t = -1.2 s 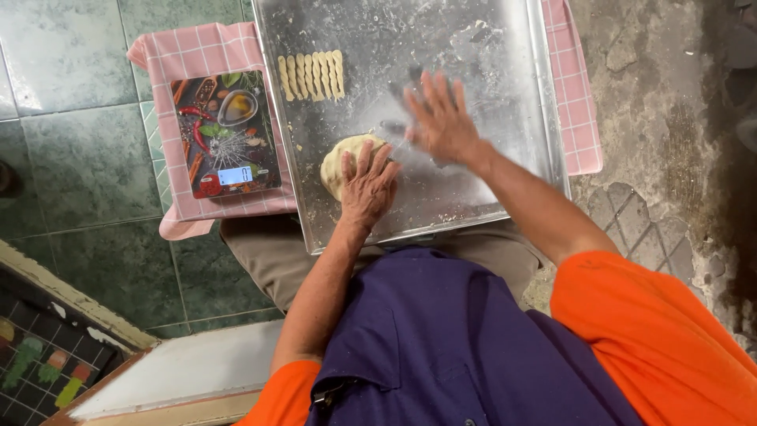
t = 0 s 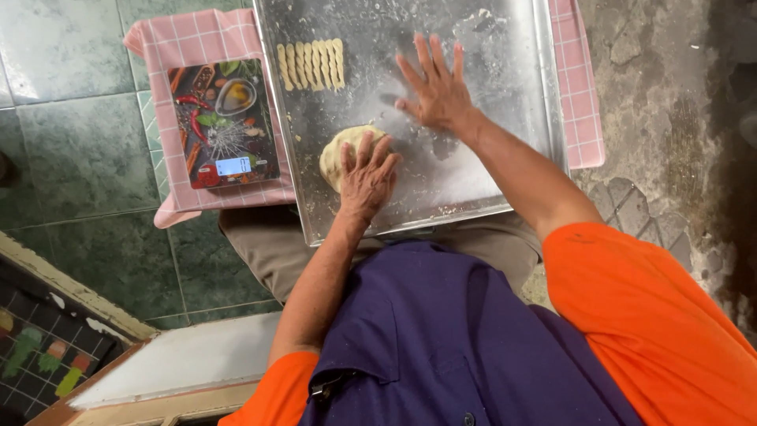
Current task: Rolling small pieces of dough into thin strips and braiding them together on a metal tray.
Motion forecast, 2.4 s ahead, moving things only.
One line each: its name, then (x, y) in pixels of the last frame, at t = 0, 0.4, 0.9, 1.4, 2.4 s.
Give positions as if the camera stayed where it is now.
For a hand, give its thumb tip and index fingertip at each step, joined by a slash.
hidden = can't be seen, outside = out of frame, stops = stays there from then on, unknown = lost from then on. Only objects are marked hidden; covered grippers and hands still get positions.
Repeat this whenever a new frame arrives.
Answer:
right hand: (395, 102)/(397, 53) (393, 131)/(388, 86) (426, 68)/(429, 27) (423, 104)/(435, 58) (412, 63)/(416, 25)

